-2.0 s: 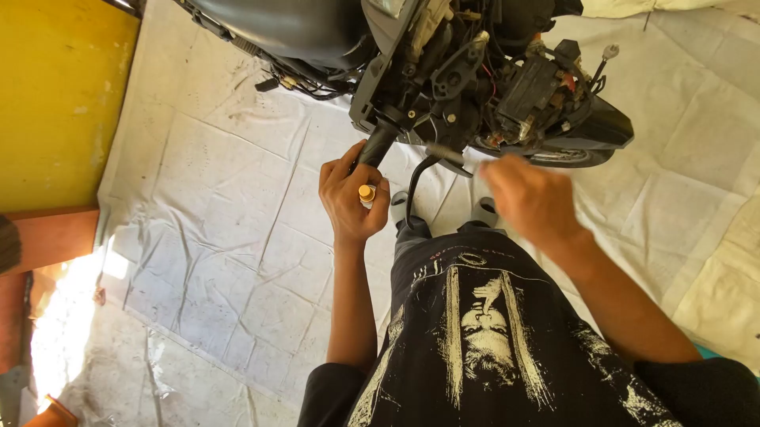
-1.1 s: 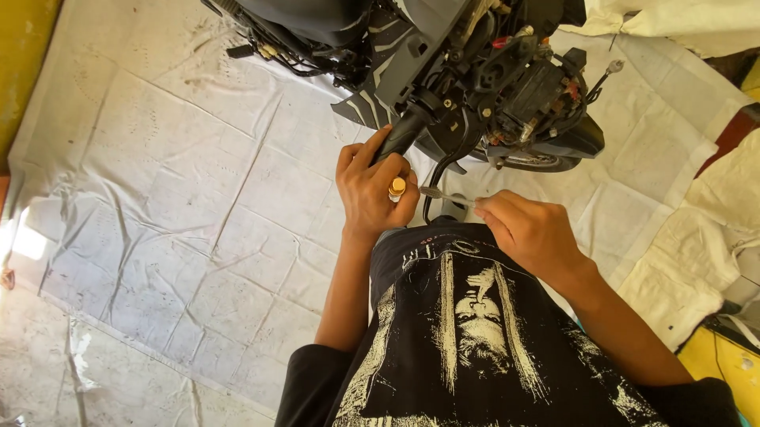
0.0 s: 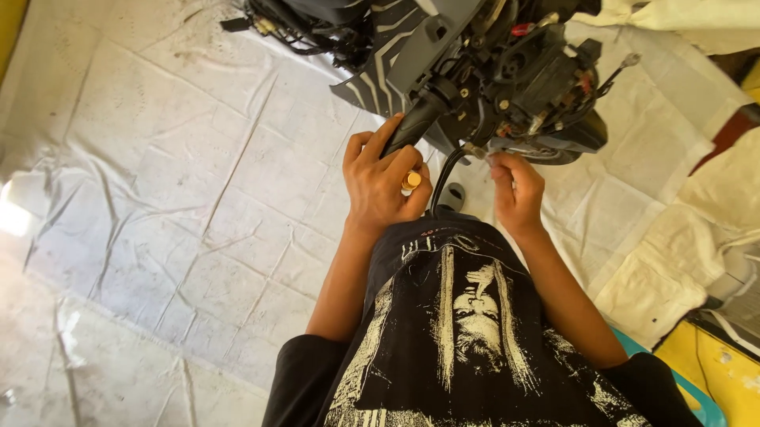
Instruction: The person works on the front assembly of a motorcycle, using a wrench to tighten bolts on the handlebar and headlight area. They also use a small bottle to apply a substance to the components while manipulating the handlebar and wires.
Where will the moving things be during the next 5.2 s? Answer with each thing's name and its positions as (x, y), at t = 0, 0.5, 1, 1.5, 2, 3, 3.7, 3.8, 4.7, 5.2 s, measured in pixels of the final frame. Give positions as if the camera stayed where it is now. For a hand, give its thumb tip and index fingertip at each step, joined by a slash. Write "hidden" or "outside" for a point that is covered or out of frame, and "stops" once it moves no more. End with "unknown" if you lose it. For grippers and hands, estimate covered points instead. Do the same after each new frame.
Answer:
small toothbrush-style cleaning brush: (489, 159) (441, 189) (448, 146) (408, 165) (403, 164) (412, 149) (395, 175) (398, 164) (396, 175) (414, 147)
small clear spray bottle with gold top: (411, 183) (405, 176) (405, 176) (384, 176) (378, 175) (369, 169) stops
left hand: (421, 163)/(416, 173) (416, 152)/(413, 165) (402, 151)/(399, 157) (377, 149)/(380, 144) (372, 151)/(371, 146) (368, 143)/(367, 136) stops
right hand: (492, 162)/(486, 160) (443, 187)/(439, 181) (446, 150)/(443, 147) (414, 163)/(409, 161) (406, 162)/(401, 158) (413, 151)/(409, 149) (399, 172)/(392, 171) (402, 165)/(395, 164) (398, 171)/(390, 174) (416, 149)/(411, 148)

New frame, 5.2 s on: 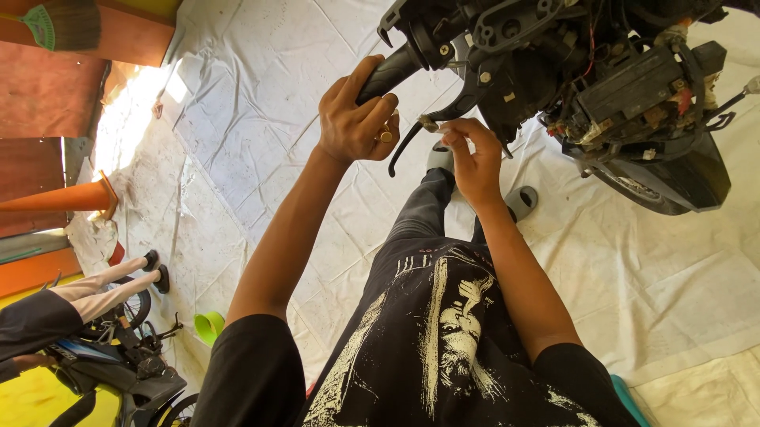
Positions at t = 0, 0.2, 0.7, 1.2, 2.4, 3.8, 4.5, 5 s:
small toothbrush-style cleaning brush: (443, 130) (443, 136) (439, 141) (486, 135) (566, 174) (580, 150) (596, 138) (561, 172)
small clear spray bottle with gold top: (385, 136) (386, 136) (384, 136) (389, 128) (480, 187) (464, 180) (473, 155) (476, 153)
left hand: (390, 108)/(392, 105) (392, 112)/(393, 106) (392, 111)/(392, 109) (409, 114)/(402, 111) (491, 162)/(486, 195) (501, 167)/(500, 146) (505, 142)/(525, 117) (505, 141)/(526, 116)
right hand: (443, 133)/(441, 130) (443, 141)/(440, 132) (443, 149)/(440, 140) (494, 141)/(486, 139) (581, 192)/(565, 182) (608, 129)/(620, 131) (640, 107)/(643, 112) (591, 144)/(602, 154)

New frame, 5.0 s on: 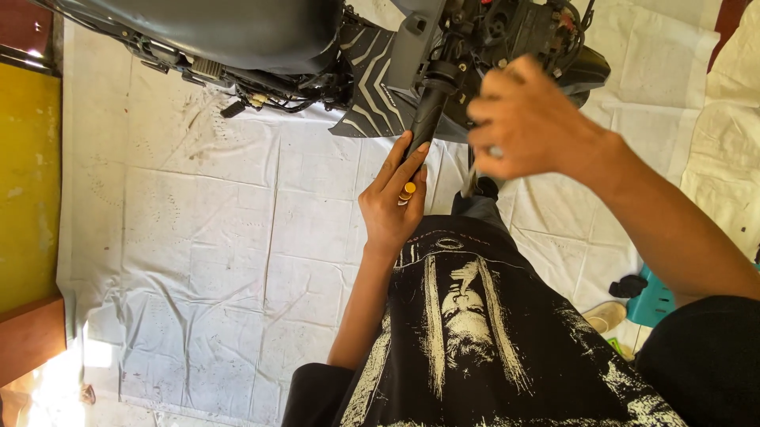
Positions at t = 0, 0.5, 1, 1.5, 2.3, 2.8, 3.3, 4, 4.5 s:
small toothbrush-style cleaning brush: (474, 168) (490, 110) (502, 101) (509, 94) (478, 117) (434, 150) (420, 154) (413, 163) (405, 153)
small clear spray bottle with gold top: (406, 193) (403, 196) (399, 204) (394, 207) (354, 233) (337, 213) (331, 215) (323, 212) (330, 228)
left hand: (420, 172)/(423, 148) (417, 175)/(418, 151) (413, 183)/(414, 159) (407, 180)/(411, 161) (382, 201)/(378, 188) (366, 199)/(369, 190) (358, 204)/(360, 192) (344, 194)/(350, 189) (305, 196)/(346, 194)
right hand: (478, 139)/(490, 140) (501, 84)/(507, 89) (516, 79)/(526, 85) (521, 83)/(530, 89) (481, 112)/(487, 116) (443, 154)/(446, 156) (425, 157)/(431, 158) (418, 163)/(421, 163) (412, 153)/(415, 153)

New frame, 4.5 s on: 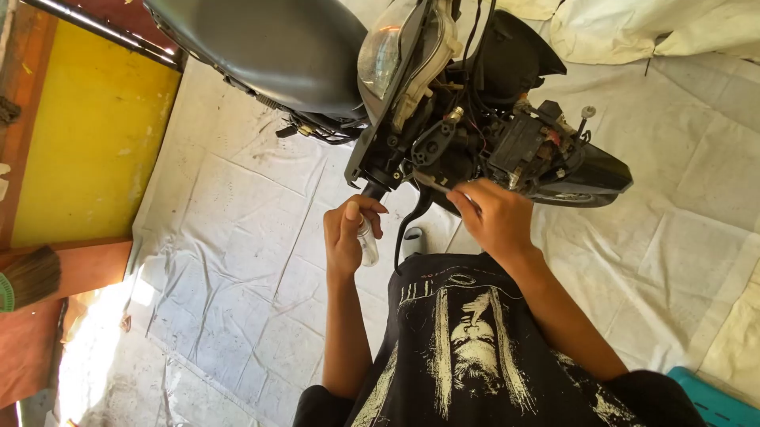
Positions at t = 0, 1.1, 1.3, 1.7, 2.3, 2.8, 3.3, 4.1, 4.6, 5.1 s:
small toothbrush-style cleaning brush: (446, 191) (452, 160) (453, 161) (454, 151) (443, 146) (436, 159) (454, 134) (449, 131) (440, 143) (444, 153)
small clear spray bottle with gold top: (366, 238) (367, 236) (368, 236) (360, 237) (354, 237) (350, 240) (350, 237) (343, 233) (340, 230) (334, 224)
left hand: (353, 205)/(386, 213) (347, 214)/(382, 217) (346, 213)/(380, 216) (339, 209)/(372, 214) (325, 210)/(360, 214) (316, 216)/(358, 218) (319, 212)/(355, 213) (302, 209)/(347, 209) (297, 204)/(340, 204) (281, 191)/(329, 195)
right hand: (452, 192)/(455, 193) (458, 150)/(466, 147) (457, 148)/(465, 143) (463, 128)/(471, 122) (447, 137)/(454, 124) (438, 149)/(445, 140) (462, 122)/(466, 114) (456, 122)/(461, 115) (444, 134)/(448, 130) (450, 146)/(451, 152)

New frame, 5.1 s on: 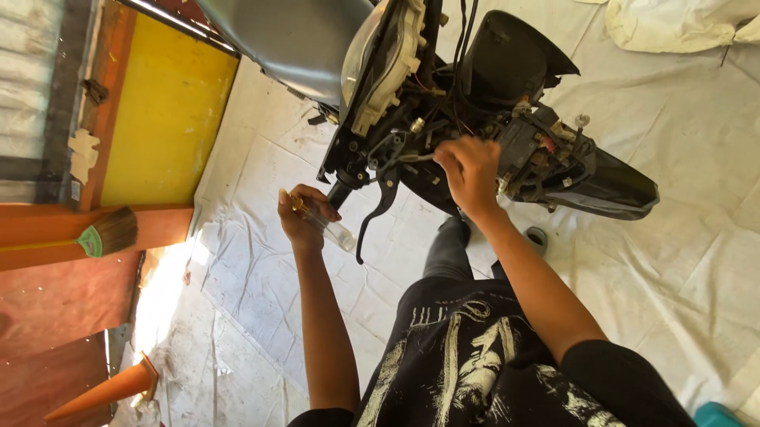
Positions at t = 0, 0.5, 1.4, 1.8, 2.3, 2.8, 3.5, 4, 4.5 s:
small toothbrush-style cleaning brush: (427, 157) (424, 150) (426, 152) (421, 151) (416, 152) (416, 152) (417, 147) (412, 138) (402, 175)
right hand: (431, 150)/(436, 155) (428, 162)/(419, 174) (426, 161)/(420, 175) (424, 166)/(414, 180) (419, 163)/(410, 180) (417, 164)/(408, 181) (420, 153)/(421, 176) (416, 144)/(418, 167) (396, 182)/(395, 199)

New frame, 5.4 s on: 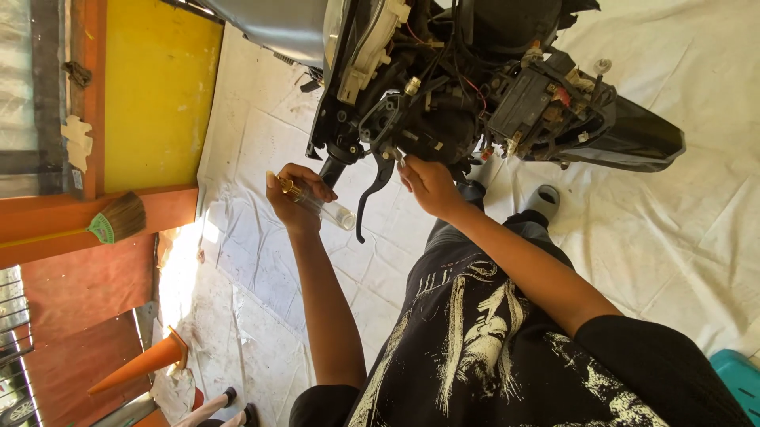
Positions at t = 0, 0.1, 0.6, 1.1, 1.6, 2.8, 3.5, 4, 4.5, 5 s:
small toothbrush-style cleaning brush: (401, 160) (408, 145) (399, 161) (401, 165) (406, 146) (407, 162) (403, 180) (405, 161) (421, 187) (485, 213)
small clear spray bottle with gold top: (319, 206) (321, 208) (319, 205) (320, 202) (320, 204) (324, 200) (323, 200) (323, 205) (332, 216) (325, 155)
left hand: (261, 179)/(313, 177) (265, 182)/(315, 179) (260, 183)/(310, 176) (260, 180)/(311, 174) (261, 180)/(311, 177) (265, 175)/(314, 171) (266, 175)/(313, 171) (268, 180)/(317, 177) (314, 175)/(340, 182) (316, 154)/(333, 188)
right hand: (400, 166)/(407, 186) (407, 149)/(409, 172) (398, 168)/(402, 190) (401, 171)/(404, 195) (409, 156)/(406, 179) (408, 168)/(399, 190) (402, 185)/(398, 206) (406, 166)/(400, 186) (429, 193)/(431, 215) (488, 216)/(478, 233)

